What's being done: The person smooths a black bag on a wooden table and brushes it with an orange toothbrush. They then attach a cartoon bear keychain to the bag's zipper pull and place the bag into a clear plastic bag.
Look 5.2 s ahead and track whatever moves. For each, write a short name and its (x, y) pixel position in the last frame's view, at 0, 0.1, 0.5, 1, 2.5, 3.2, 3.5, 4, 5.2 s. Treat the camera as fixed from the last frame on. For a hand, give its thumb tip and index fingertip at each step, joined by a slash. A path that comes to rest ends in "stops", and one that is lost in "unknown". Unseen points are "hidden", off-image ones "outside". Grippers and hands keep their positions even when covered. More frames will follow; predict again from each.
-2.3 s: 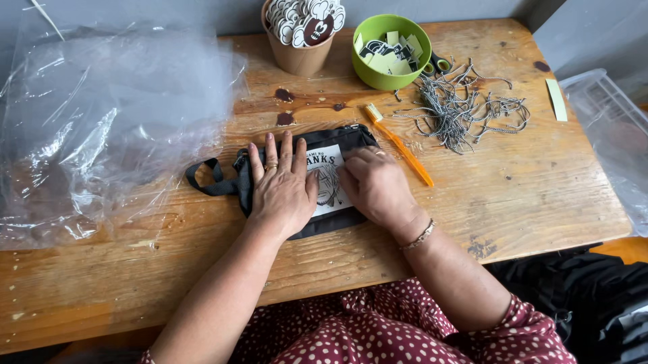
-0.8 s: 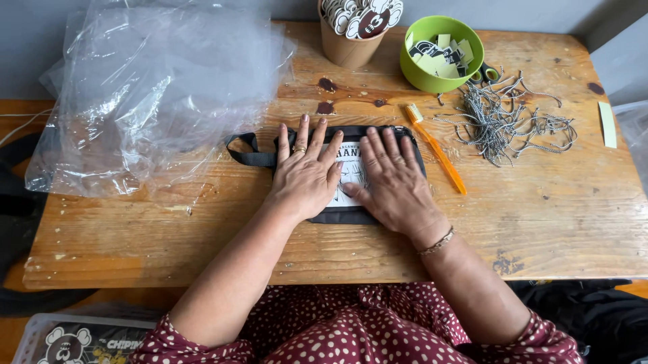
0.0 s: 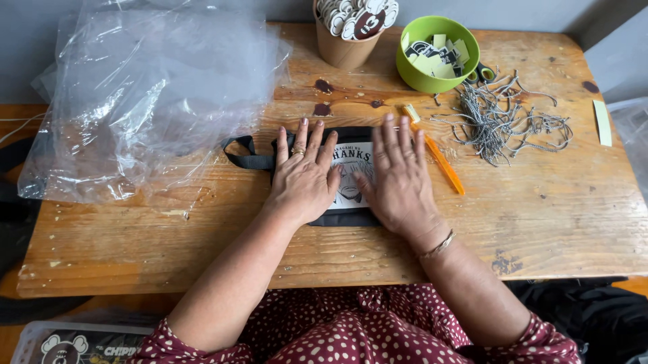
black zip pouch with white printed patch: (346, 177) (347, 176) (346, 177) (348, 175) (326, 175) (317, 174) (318, 175) (320, 175) (328, 170)
orange toothbrush: (436, 152) (436, 152) (436, 152) (436, 152) (427, 134) (391, 135) (394, 139) (385, 193) (368, 173)
left hand: (340, 168)/(334, 135) (340, 169)/(335, 134) (340, 167)/(332, 134) (339, 168)/(333, 134) (360, 204)/(334, 138) (354, 227)/(318, 128) (351, 229)/(319, 127) (350, 232)/(321, 126) (350, 177)/(322, 109)
right hand: (351, 170)/(374, 128) (330, 192)/(344, 151) (351, 172)/(378, 129) (331, 194)/(342, 150) (429, 147)/(439, 140) (402, 139)/(403, 132) (407, 142)/(406, 131) (400, 191)/(389, 183) (382, 174)/(376, 161)

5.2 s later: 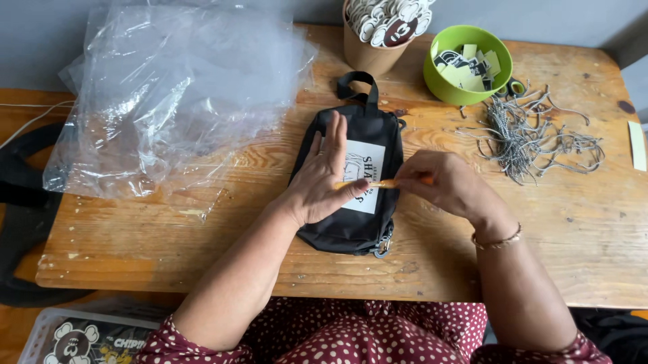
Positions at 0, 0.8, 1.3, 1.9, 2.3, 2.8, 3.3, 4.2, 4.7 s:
black zip pouch with white printed patch: (347, 180) (347, 183) (349, 189) (364, 187) (362, 188) (364, 192) (366, 186) (375, 179) (373, 173)
orange toothbrush: (387, 184) (446, 112) (413, 140) (361, 194) (377, 170) (423, 134) (460, 159) (381, 216) (394, 230)
left hand: (370, 189)/(344, 117) (386, 214)/(357, 132) (372, 203)/(379, 189) (402, 234)/(412, 205) (401, 235)/(416, 200) (401, 234)/(414, 198) (410, 227)/(411, 187) (374, 179)/(371, 150) (367, 174)/(366, 146)
right hand: (400, 185)/(395, 172) (454, 120)/(462, 116) (428, 149)/(430, 142) (381, 179)/(377, 177) (391, 170)/(390, 165) (434, 141)/(435, 136) (487, 166)/(500, 178) (389, 221)/(381, 217) (409, 234)/(403, 228)

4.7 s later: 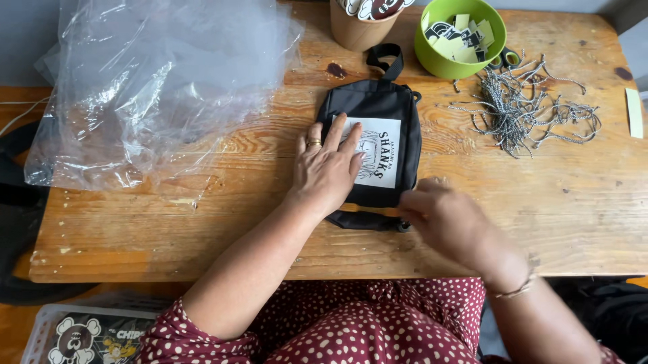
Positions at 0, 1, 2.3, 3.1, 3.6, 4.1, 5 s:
black zip pouch with white printed patch: (366, 155) (366, 153) (377, 150) (383, 157) (383, 140) (371, 143) (378, 142)
orange toothbrush: (389, 211) (399, 211) (447, 117) (430, 158) (465, 132) (403, 138) (463, 113)
left hand: (359, 156)/(357, 127) (358, 155)/(357, 124) (339, 123)/(337, 104) (356, 136)/(339, 105) (343, 148)/(345, 116) (365, 166)/(345, 139) (362, 152)/(348, 133)
right hand: (404, 215)/(398, 209) (417, 212)/(427, 214) (418, 143)/(435, 120) (449, 168)/(451, 160) (477, 136)/(481, 143) (423, 147)/(417, 137) (474, 128)/(472, 121)

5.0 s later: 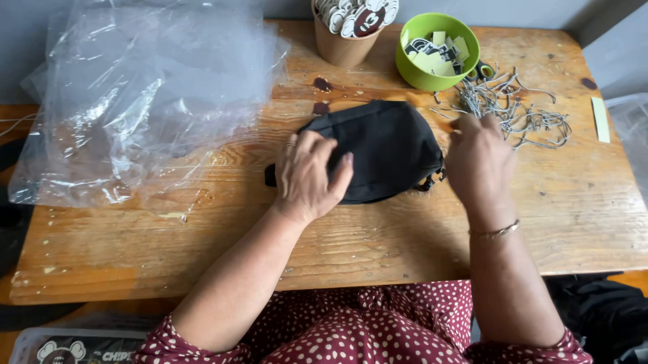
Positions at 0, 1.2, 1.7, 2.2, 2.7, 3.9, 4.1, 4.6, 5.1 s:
orange toothbrush: (443, 122) (467, 138) (447, 131) (382, 133) (364, 147) (422, 185) (398, 195) (406, 190) (386, 149)
left hand: (349, 162)/(336, 144) (331, 168)/(311, 135) (330, 172)/(312, 137) (332, 174)/(312, 136) (334, 178)/(312, 140) (338, 166)/(321, 153) (340, 166)/(322, 158) (343, 167)/(325, 158) (359, 192)/(316, 122)
right hand: (455, 137)/(453, 130) (479, 150)/(479, 145) (457, 138)/(454, 130) (399, 138)/(396, 136) (381, 153)/(373, 152) (448, 191)/(441, 185) (416, 199)/(412, 201) (420, 187)/(413, 183) (405, 158)/(397, 150)

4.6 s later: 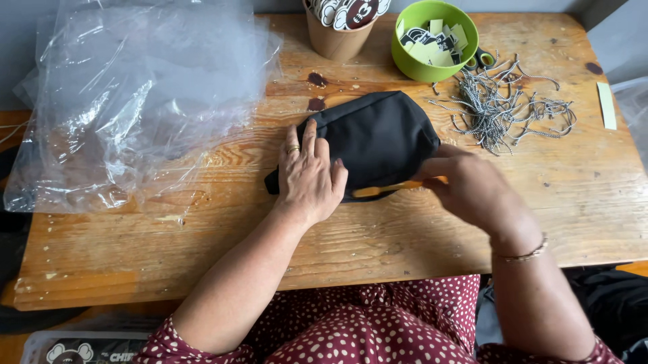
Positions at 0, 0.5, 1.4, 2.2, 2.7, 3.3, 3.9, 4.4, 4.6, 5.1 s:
black zip pouch with white printed patch: (362, 146) (363, 160) (369, 158) (372, 153) (390, 174) (355, 188) (350, 185) (344, 189) stops
orange toothbrush: (405, 185) (383, 144) (458, 122) (449, 125) stops
left hand: (340, 164)/(321, 155) (357, 188)/(310, 119) (365, 182)/(315, 130) (350, 181)/(355, 169) (352, 160)/(363, 145) (327, 149)/(324, 140) (364, 151)/(363, 135) (368, 149)/(361, 141) (359, 104)/(360, 98) (366, 22)/outside
right hand: (419, 182)/(411, 178) (403, 153)/(394, 145) (483, 135)/(471, 127) (459, 159)/(447, 118) (426, 190)/(444, 169) (404, 179)/(428, 148) (385, 143)/(392, 123) (383, 144)/(387, 127) (398, 97)/(397, 79) (380, 17)/outside

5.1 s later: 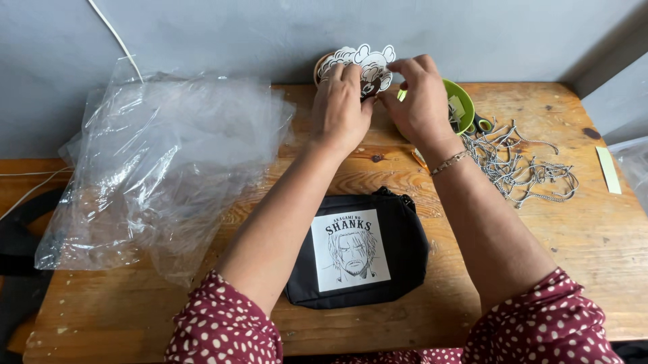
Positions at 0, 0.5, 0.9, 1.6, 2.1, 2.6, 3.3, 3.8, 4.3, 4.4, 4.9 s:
brown and white cartoon keychain tag: (371, 85) (373, 87) (372, 81) (370, 147) (368, 226) (362, 222) (365, 229) (365, 226) (365, 227) (368, 226) (370, 220)
small metal ball chain: hidden hidden hidden hidden hidden hidden hidden (415, 224) (380, 214) (382, 213) (387, 204)
left hand: (370, 99)/(361, 78) (364, 86)/(360, 80) (361, 77)/(362, 65) (369, 131)/(372, 118) (366, 206)/(366, 200) (366, 194)/(364, 196) (373, 207)/(372, 206) (368, 207)/(369, 201) (365, 208)/(369, 201) (368, 214)/(370, 204) (366, 208)/(369, 199)
right hand: (382, 95)/(390, 66) (384, 91)/(386, 74) (378, 85)/(385, 69) (391, 138)/(391, 139) (382, 220)/(384, 218) (406, 202)/(407, 208) (458, 180)/(460, 179) (410, 210)/(407, 208) (366, 210)/(362, 205) (368, 209)/(365, 199) (374, 201)/(374, 189)

